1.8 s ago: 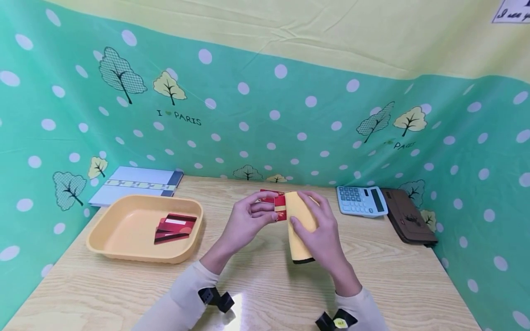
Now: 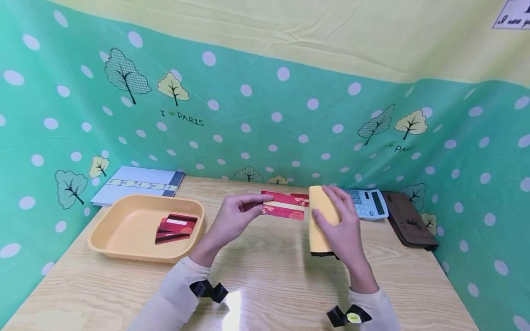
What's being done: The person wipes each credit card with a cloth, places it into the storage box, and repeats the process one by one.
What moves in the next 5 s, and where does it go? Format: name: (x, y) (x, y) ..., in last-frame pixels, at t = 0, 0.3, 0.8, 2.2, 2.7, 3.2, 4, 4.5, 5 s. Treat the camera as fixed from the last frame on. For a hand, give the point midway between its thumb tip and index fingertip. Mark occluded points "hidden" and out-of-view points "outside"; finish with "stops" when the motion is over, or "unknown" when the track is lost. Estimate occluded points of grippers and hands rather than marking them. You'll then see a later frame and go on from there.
yellow cloth: (321, 221) (320, 221) (320, 221) (310, 225) (302, 228) (294, 231) (302, 228) (317, 222) (318, 222)
red credit card: (283, 206) (283, 204) (278, 203) (279, 203) (278, 207) (276, 210) (278, 210) (280, 209) (237, 205)
left hand: (265, 204) (264, 203) (259, 203) (264, 200) (271, 204) (275, 206) (272, 205) (263, 205) (218, 196)
right hand: (316, 199) (316, 200) (315, 200) (303, 206) (295, 208) (286, 213) (294, 208) (312, 202) (312, 203)

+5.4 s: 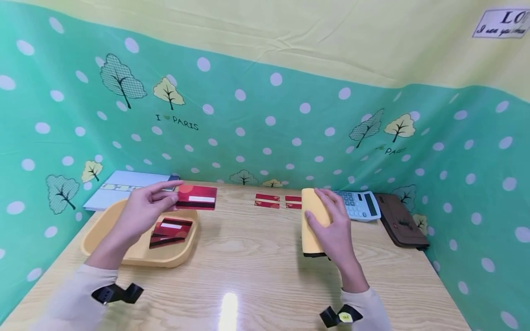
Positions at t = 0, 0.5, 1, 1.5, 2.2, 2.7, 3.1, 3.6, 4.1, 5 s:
yellow cloth: (314, 222) (314, 223) (314, 222) (317, 222) (323, 219) (327, 218) (330, 217) (331, 217) (330, 218) (324, 220)
red credit card: (195, 198) (171, 210) (170, 219) (173, 220) (177, 232) stops
left hand: (175, 190) (150, 203) (150, 213) (153, 213) (223, 195) (252, 196) (259, 199) (258, 201) (256, 202) (259, 194)
right hand: (309, 202) (309, 202) (309, 202) (311, 202) (319, 200) (322, 198) (326, 197) (326, 197) (326, 198) (319, 199)

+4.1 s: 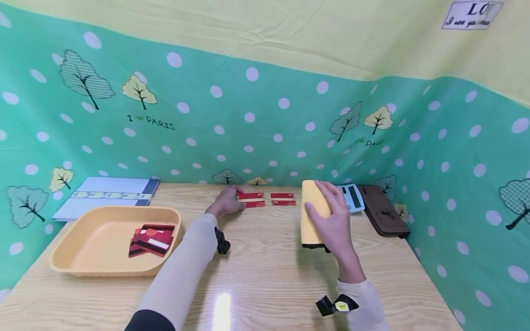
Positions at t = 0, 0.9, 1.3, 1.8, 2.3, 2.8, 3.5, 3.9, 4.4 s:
yellow cloth: (313, 214) (307, 216) (300, 219) (288, 219) (282, 220) (274, 223) (264, 229) (265, 228) (278, 221)
left hand: (240, 201) (241, 194) (229, 199) (231, 199) (236, 200) (241, 203) (245, 205) (245, 205) (241, 202)
right hand: (308, 194) (301, 196) (293, 198) (280, 198) (273, 200) (266, 203) (254, 210) (255, 209) (271, 201)

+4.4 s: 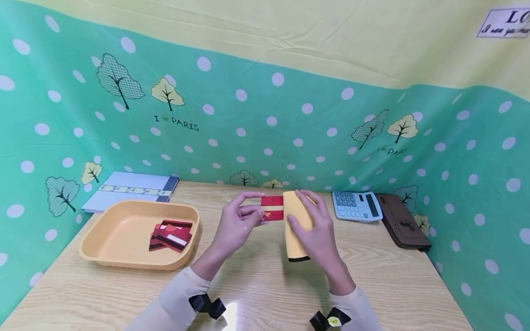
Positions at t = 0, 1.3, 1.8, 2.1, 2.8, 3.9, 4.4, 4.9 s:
yellow cloth: (296, 226) (315, 220) (315, 221) (315, 220) (315, 221) (307, 224) (302, 226) (294, 230)
red credit card: (274, 208) (273, 202) (272, 198) (269, 198) (264, 195) (270, 203) (273, 205) (274, 209)
left hand: (260, 205) (250, 203) (252, 201) (252, 200) (245, 197) (253, 200) (256, 202) (262, 206)
right hand: (290, 206) (309, 200) (310, 200) (311, 200) (310, 200) (302, 204) (295, 207) (286, 210)

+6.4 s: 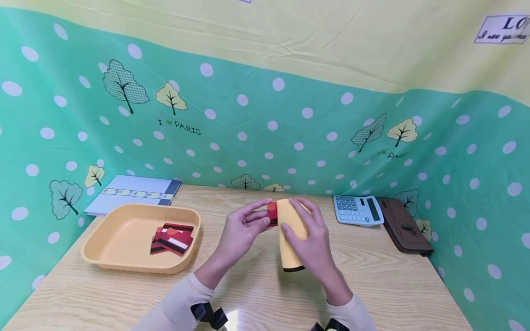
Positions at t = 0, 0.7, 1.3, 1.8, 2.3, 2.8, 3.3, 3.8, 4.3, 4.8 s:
yellow cloth: (291, 234) (308, 226) (312, 224) (314, 223) (315, 223) (317, 222) (319, 222) (319, 221) (326, 219) (336, 218)
red credit card: (273, 213) (279, 211) (270, 205) (225, 205) (182, 212) (169, 225) (176, 236) stops
left hand: (267, 212) (261, 208) (251, 201) (205, 200) (161, 206) (147, 218) (159, 229) (158, 229) (172, 219) (236, 201)
right hand: (283, 215) (301, 207) (307, 204) (310, 203) (311, 202) (314, 202) (315, 202) (316, 201) (323, 200) (334, 197)

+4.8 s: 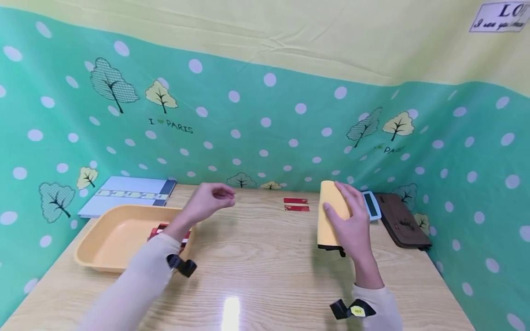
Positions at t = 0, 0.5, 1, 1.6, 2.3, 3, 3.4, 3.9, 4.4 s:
yellow cloth: (331, 215) (337, 214) (351, 211) (358, 212) (360, 211) (354, 213) (347, 213) (325, 220) (310, 225)
red credit card: (296, 204) (296, 204) (296, 204) (297, 203) (297, 204) (292, 203) (285, 197) (271, 200) (274, 205)
left hand: (230, 200) (277, 203) (284, 202) (287, 204) (286, 204) (280, 203) (269, 197) (255, 200) (256, 205)
right hand: (329, 194) (335, 192) (351, 190) (360, 190) (363, 190) (356, 191) (347, 192) (319, 199) (303, 204)

